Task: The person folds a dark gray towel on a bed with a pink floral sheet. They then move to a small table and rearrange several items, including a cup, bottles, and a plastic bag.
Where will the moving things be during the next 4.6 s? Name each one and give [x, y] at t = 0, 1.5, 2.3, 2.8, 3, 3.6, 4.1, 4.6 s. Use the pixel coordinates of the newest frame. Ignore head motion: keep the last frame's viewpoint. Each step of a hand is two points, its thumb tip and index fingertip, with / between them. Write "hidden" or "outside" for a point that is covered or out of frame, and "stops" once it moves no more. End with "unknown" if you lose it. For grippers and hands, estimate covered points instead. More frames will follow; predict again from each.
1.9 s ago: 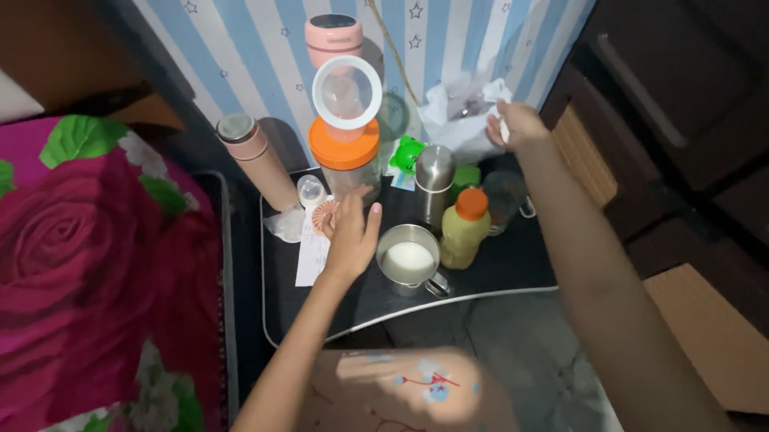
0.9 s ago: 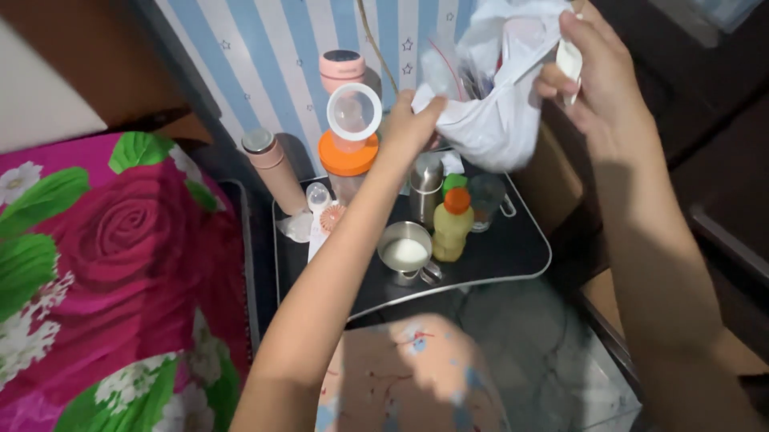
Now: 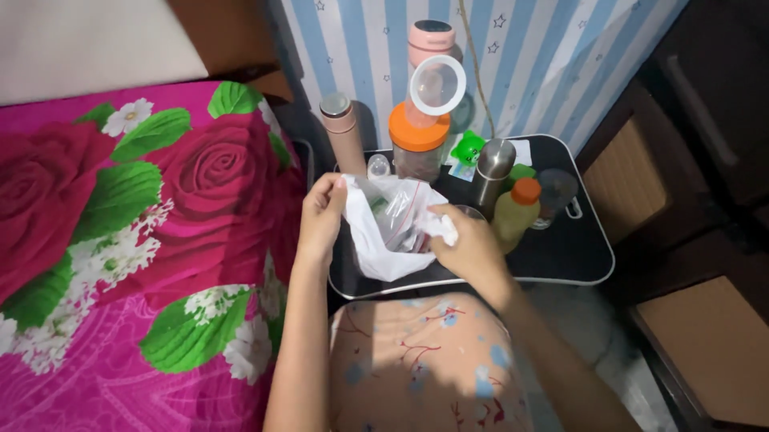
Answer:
white plastic bag: [390, 228] [386, 251] [417, 273] [414, 269] [415, 270] [410, 258] [411, 265] [409, 258]
crumpled white tissue: [443, 228] [404, 222] hidden hidden hidden hidden hidden hidden
left hand: [344, 180]/[354, 185] [355, 227]/[352, 229] [419, 235]/[416, 217] [409, 231]/[409, 225] [408, 233]/[400, 219] [402, 214]/[396, 210] [406, 223]/[399, 216] [389, 231]/[387, 220]
right hand: [434, 237]/[432, 209] [404, 229]/[406, 211] [402, 235]/[400, 228] [412, 227]/[412, 219] [412, 233]/[412, 228] [418, 212]/[417, 204] [407, 230]/[413, 215] [405, 228]/[404, 221]

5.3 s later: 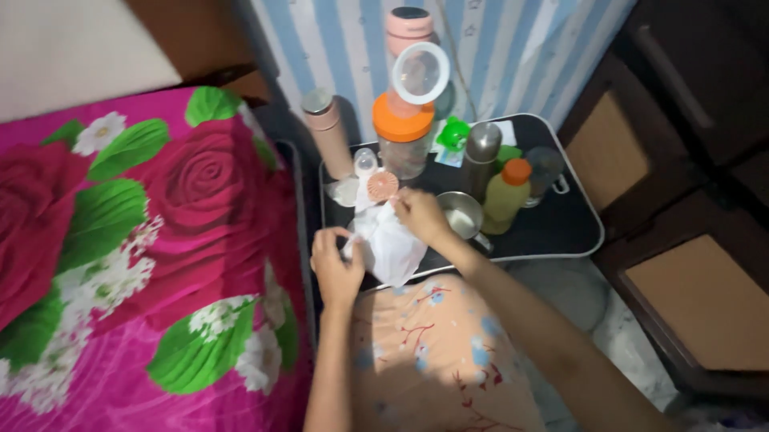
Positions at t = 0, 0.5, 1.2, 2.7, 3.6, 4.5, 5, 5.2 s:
white plastic bag: [387, 246] [387, 264] [578, 320] [655, 301] hidden hidden hidden hidden
brown cabinet door with tan panel: [702, 298] [702, 298] [755, 335] outside outside [666, 403] [704, 350] [720, 336]
left hand: [358, 240]/[344, 235] [362, 248]/[357, 239] [559, 276]/[554, 263] [611, 341]/[632, 296] [560, 405]/[571, 359] outside/[596, 403] [608, 311]/[595, 274] [588, 287]/[593, 265]
right hand: [394, 200]/[398, 202] [640, 215]/[655, 199] [661, 270]/[713, 244] [662, 295]/[639, 298] [669, 361]/[646, 352] [597, 330]/[590, 326] [585, 354]/[601, 318] [603, 298]/[636, 263]

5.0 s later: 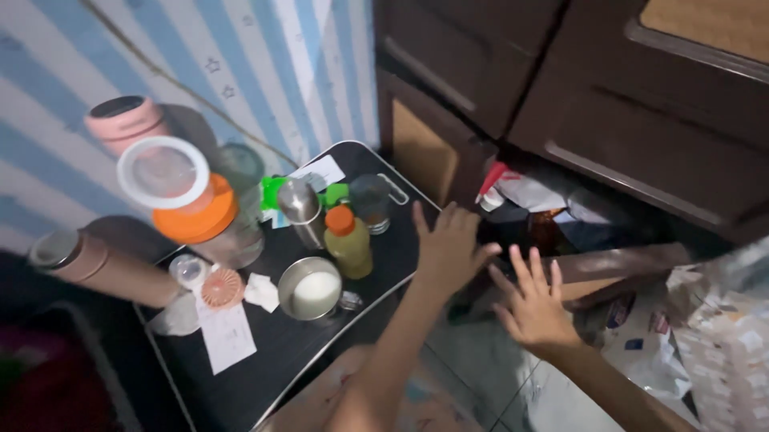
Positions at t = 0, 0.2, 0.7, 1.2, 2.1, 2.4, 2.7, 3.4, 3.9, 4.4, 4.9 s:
brown cabinet door with tan panel: [583, 282] [594, 258] [611, 172] [462, 205] stops
steel flask: [303, 211] [303, 211] [303, 211] [303, 211] [228, 131] [225, 134] [210, 150] stops
yellow bottle with orange cap: [347, 242] [347, 242] [347, 242] [347, 242] [347, 242] [347, 242] [347, 242] [220, 146] [235, 143] [258, 152] [248, 144]
steel cup of milk: [311, 289] [311, 289] [311, 289] [311, 289] [311, 289] [311, 289] [186, 239] [136, 266] [157, 260] [220, 238] [228, 231]
clear glass mug: [371, 203] [371, 203] [371, 203] [371, 203] [371, 203] [371, 203] [371, 203] [371, 203] [371, 203] [371, 203] [328, 134]
left hand: [501, 259]/[479, 226] [474, 245]/[471, 221] [347, 237]/[324, 200] [297, 246]/[251, 213] [322, 242]/[261, 214] [328, 236]/[260, 205] [327, 233]/[255, 206] [281, 247]/[200, 236] [280, 246]/[196, 237] [313, 235]/[234, 220] [312, 235]/[234, 221]
right hand: [497, 307]/[498, 268] [497, 242]/[513, 196] [519, 124]/[547, 74] [304, 109]/[309, 61] [262, 117]/[256, 73] [256, 130]/[254, 74] [289, 142]/[293, 112] [288, 122]/[274, 86] [274, 121]/[269, 84] [281, 141]/[269, 102] [356, 149]/[364, 103]

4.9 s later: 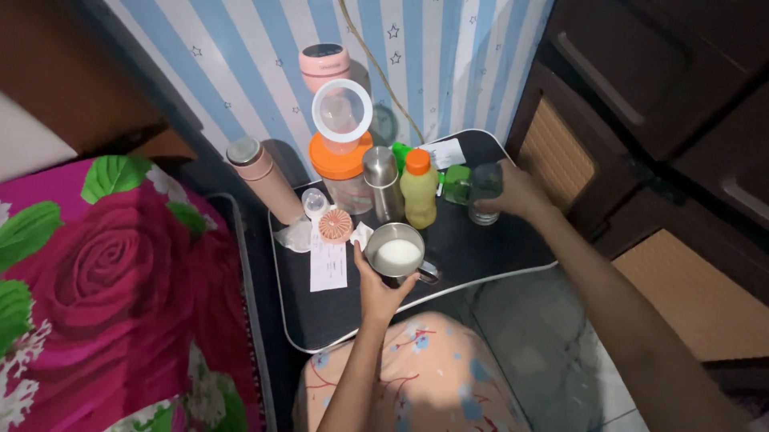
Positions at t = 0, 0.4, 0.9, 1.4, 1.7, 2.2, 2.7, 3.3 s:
steel cup of milk: [395, 252] [389, 254] [384, 252] [380, 240] [391, 235] stops
clear glass mug: [485, 193] [455, 217] [437, 221] [444, 210] stops
small green-lidded container: [457, 181] [457, 181] [457, 181] [442, 174] [453, 173] stops
left hand: [417, 276]/[353, 242] [414, 277]/[349, 241] [413, 274]/[345, 240] [408, 270]/[344, 244] [400, 275]/[382, 265] [390, 285]/[379, 262] [378, 269]/[352, 247] [383, 304]/[356, 276]
right hand: [477, 209]/[492, 172] [455, 234]/[471, 194] [439, 238]/[448, 188] [449, 180]/[450, 157] [459, 188]/[463, 162] [496, 166]/[497, 165] [392, 317]/[389, 290] [403, 377]/[408, 344]

